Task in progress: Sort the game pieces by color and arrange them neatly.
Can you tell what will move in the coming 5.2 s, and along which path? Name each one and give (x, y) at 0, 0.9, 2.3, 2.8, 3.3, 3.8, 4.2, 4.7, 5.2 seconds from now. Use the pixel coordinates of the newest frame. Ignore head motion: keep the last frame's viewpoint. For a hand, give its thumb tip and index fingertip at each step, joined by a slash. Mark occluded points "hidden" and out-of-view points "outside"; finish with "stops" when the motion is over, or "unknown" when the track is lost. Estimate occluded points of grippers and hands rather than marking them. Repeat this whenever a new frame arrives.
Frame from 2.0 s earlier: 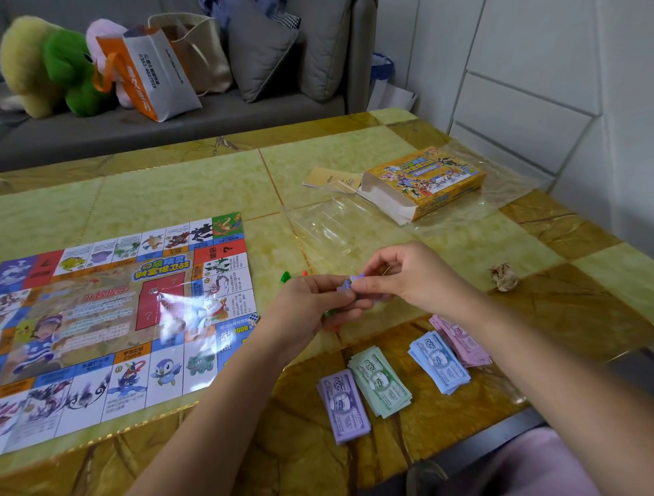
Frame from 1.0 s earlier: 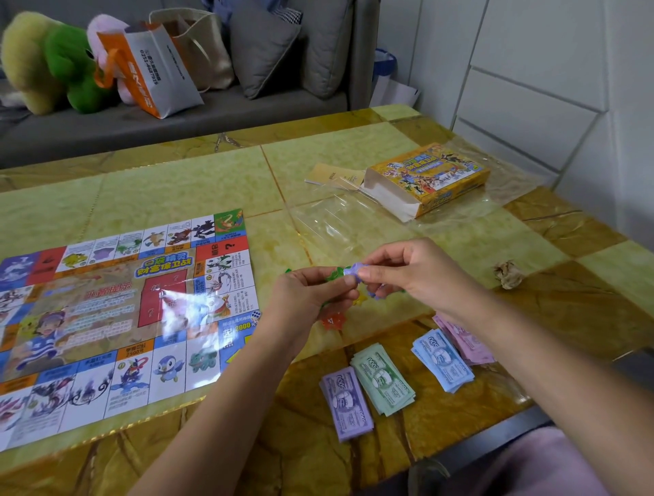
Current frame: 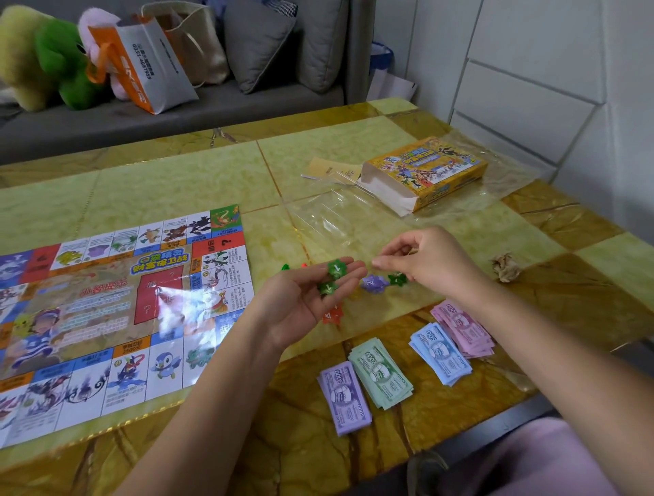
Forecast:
bunch of green star tokens: (333, 276) (365, 258) (397, 273) (405, 275) stops
yellow star token: hidden hidden hidden (483, 295) (481, 296) (461, 264) (382, 276) (350, 279) (360, 294)
left hand: (334, 273)/(357, 268) (341, 291)/(350, 245) (326, 273)/(339, 264) (351, 290)/(363, 277) (350, 280)/(353, 269) (362, 273)/(369, 268) (388, 287)/(386, 292) (341, 278)/(339, 288) (363, 268)/(373, 268)
right hand: (367, 261)/(376, 258) (378, 252)/(366, 253) (392, 283)/(387, 269) (465, 266)/(452, 257) (483, 306)/(478, 291) (462, 269)/(451, 257) (386, 276)/(382, 269) (487, 307)/(470, 284) (456, 296)/(449, 270)

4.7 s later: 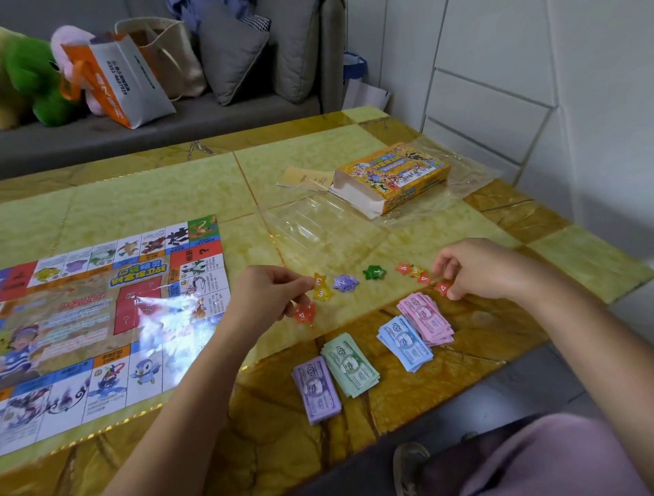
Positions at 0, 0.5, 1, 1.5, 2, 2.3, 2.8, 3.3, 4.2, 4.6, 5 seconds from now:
yellow star token: (319, 279) (329, 293) (329, 293) (329, 293) (329, 293) (329, 293) hidden hidden hidden hidden hidden
yellow star token: (416, 272) (416, 272) (421, 267) (425, 262) (430, 256) (402, 255) (322, 292) (324, 293) stops
green star token: hidden hidden hidden hidden (434, 270) (433, 270) (431, 270) (428, 268) (372, 263) (379, 274) hidden
left hand: (312, 279)/(310, 288) (331, 268)/(341, 268) (416, 272)/(412, 256) (416, 274)/(418, 267) (424, 256)/(420, 253) (396, 252)/(391, 256) (326, 282)/(314, 290) (376, 264)/(377, 257) (366, 253)/(362, 264) (385, 257)/(376, 251) (413, 273)/(410, 263)
right hand: (449, 299)/(433, 278) (420, 290)/(413, 266) (416, 281)/(416, 271) (420, 283)/(428, 269) (425, 251)/(430, 253) (402, 249)/(406, 256) (438, 293)/(421, 260) (421, 279)/(428, 267) (432, 287)/(418, 262) (430, 284)/(426, 271) (440, 272)/(442, 272)

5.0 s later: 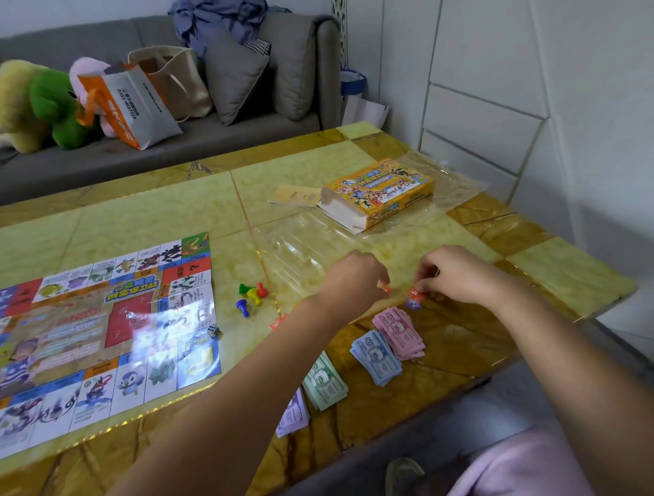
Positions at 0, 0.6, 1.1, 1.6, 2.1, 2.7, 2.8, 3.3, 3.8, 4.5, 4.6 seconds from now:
red star token: (385, 288) (405, 291) (421, 293) hidden hidden hidden hidden (281, 325) (285, 326) (284, 320) (284, 320)
red star token: (416, 296) (447, 317) (479, 339) hidden hidden hidden hidden hidden hidden hidden hidden
yellow star token: hidden hidden hidden hidden (496, 316) (408, 295) (378, 295) (303, 308) stops
purple star token: (413, 304) (413, 304) (413, 304) (413, 304) (413, 304) (421, 313) (423, 315) (431, 324) (446, 378) (361, 282) (334, 291)
left hand: (390, 288)/(388, 277) (392, 287)/(392, 285) (415, 283)/(418, 289) (486, 372)/(461, 341) (470, 349)/(461, 355) (407, 308)/(406, 307) (373, 298)/(373, 298) (275, 317)/(272, 312) (294, 329)/(272, 299) (286, 325)/(275, 304) (293, 325)/(280, 297)
right hand: (417, 287)/(418, 287) (422, 307)/(416, 298) (473, 379)/(455, 327) (511, 376)/(497, 363) (503, 329)/(501, 314) (417, 300)/(415, 293) (418, 296)/(408, 288) (438, 349)/(422, 318) (457, 406)/(449, 388) (361, 283)/(358, 277) (339, 286)/(337, 287)

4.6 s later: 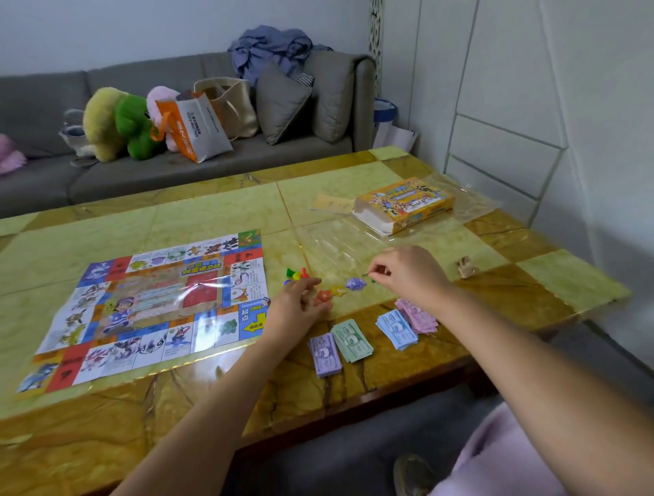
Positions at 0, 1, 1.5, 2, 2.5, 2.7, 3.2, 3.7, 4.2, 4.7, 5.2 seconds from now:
purple star token: (365, 275) (353, 286) (358, 285) (358, 285) (358, 285) (358, 285) hidden hidden hidden hidden hidden
small white die: (266, 302) (266, 302) (266, 302) (266, 302) (256, 299) (263, 299) (282, 302) stops
colorful paper game board: (163, 300) (163, 300) (163, 300) (144, 304) (141, 304) (140, 303) (144, 308) stops
left hand: (331, 300)/(320, 278) (327, 298)/(323, 291) (260, 301)/(259, 286) (231, 318)/(224, 295) (207, 312)/(208, 299) (198, 323)/(199, 315) (269, 360)/(269, 340) (229, 333)/(233, 322) outside outside outside
right hand: (370, 270)/(368, 271) (347, 283)/(342, 280) (335, 258)/(334, 262) (272, 284)/(269, 274) (250, 297)/(248, 298) (259, 293)/(270, 295) (296, 316)/(298, 312) (304, 306)/(306, 302) (151, 384)/(147, 353) (143, 388)/(140, 361) (113, 397)/(107, 358)

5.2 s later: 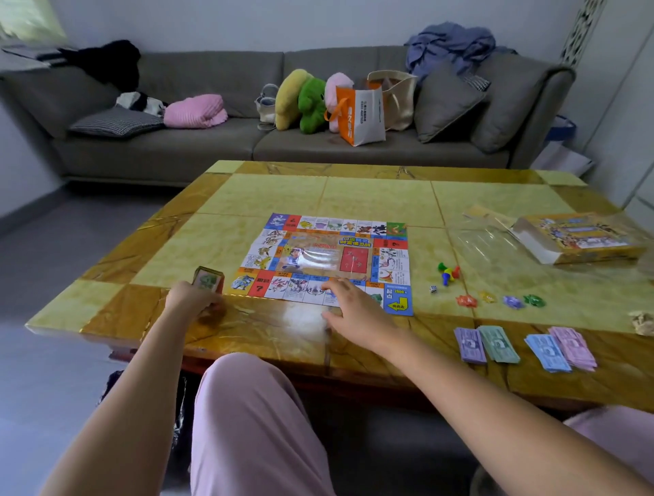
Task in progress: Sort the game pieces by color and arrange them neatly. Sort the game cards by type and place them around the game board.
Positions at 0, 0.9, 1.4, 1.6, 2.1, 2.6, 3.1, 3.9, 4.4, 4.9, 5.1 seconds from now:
stack of game cards: (207, 283) (343, 266) (343, 258) (341, 265) (351, 269) (307, 252) (331, 272) (330, 274) (331, 274) (352, 273) (352, 273)
yellow card with green Bulbasaur: (207, 282) (291, 265) (347, 253) (347, 262) (370, 252) (396, 225) (396, 260) (375, 320) (376, 318) (372, 311) (372, 311)
yellow card with dark green creature: hidden hidden hidden hidden (359, 273) (311, 253) (336, 275) (336, 273) (337, 272) (360, 275) (360, 275)
left hand: (227, 300)/(207, 303) (350, 268)/(361, 263) (357, 264)/(361, 254) (359, 276)/(359, 263) (359, 263)/(366, 265) (311, 244)/(316, 248) (338, 266)/(336, 269) (334, 271)/(337, 274) (336, 270)/(340, 272) (358, 268)/(362, 268) (356, 268)/(362, 268)
right hand: (321, 308)/(318, 282) (330, 283)/(321, 241) (348, 245)/(353, 249) (345, 257)/(352, 256) (370, 251)/(367, 246) (409, 220)/(405, 223) (409, 264)/(402, 251) (375, 311)/(387, 312) (375, 310)/(390, 305) (378, 253)/(370, 267) (375, 254)/(368, 266)

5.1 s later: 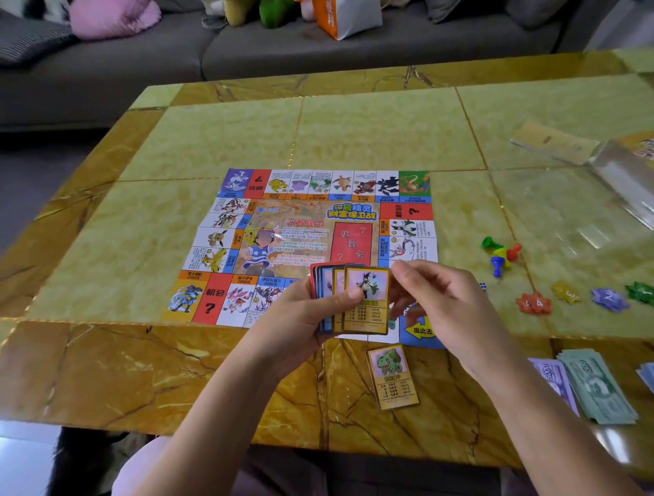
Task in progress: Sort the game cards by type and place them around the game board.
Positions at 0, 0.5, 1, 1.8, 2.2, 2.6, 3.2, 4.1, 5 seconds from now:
stack of game cards: (352, 299) (312, 277) (310, 276) (321, 286) (339, 304) (339, 293) (319, 287) (260, 266) (323, 282)
yellow card with dark green creature: (366, 300) (327, 275) (323, 273) (337, 285) (366, 308) (384, 291) (408, 285) (399, 266) (398, 272)
left hand: (360, 294)/(368, 280) (321, 269)/(325, 262) (318, 267)/(320, 259) (332, 277)/(333, 270) (362, 301)/(367, 287) (350, 302)/(366, 281) (325, 294)/(321, 276) (272, 269)/(270, 249) (336, 287)/(331, 271)
right hand: (392, 267)/(380, 283) (373, 363)/(361, 316) (379, 378)/(370, 358) (386, 353)/(379, 336) (368, 296)/(369, 279) (393, 272)/(387, 264) (420, 264)/(412, 261) (417, 242)/(409, 238) (417, 247)/(405, 242)

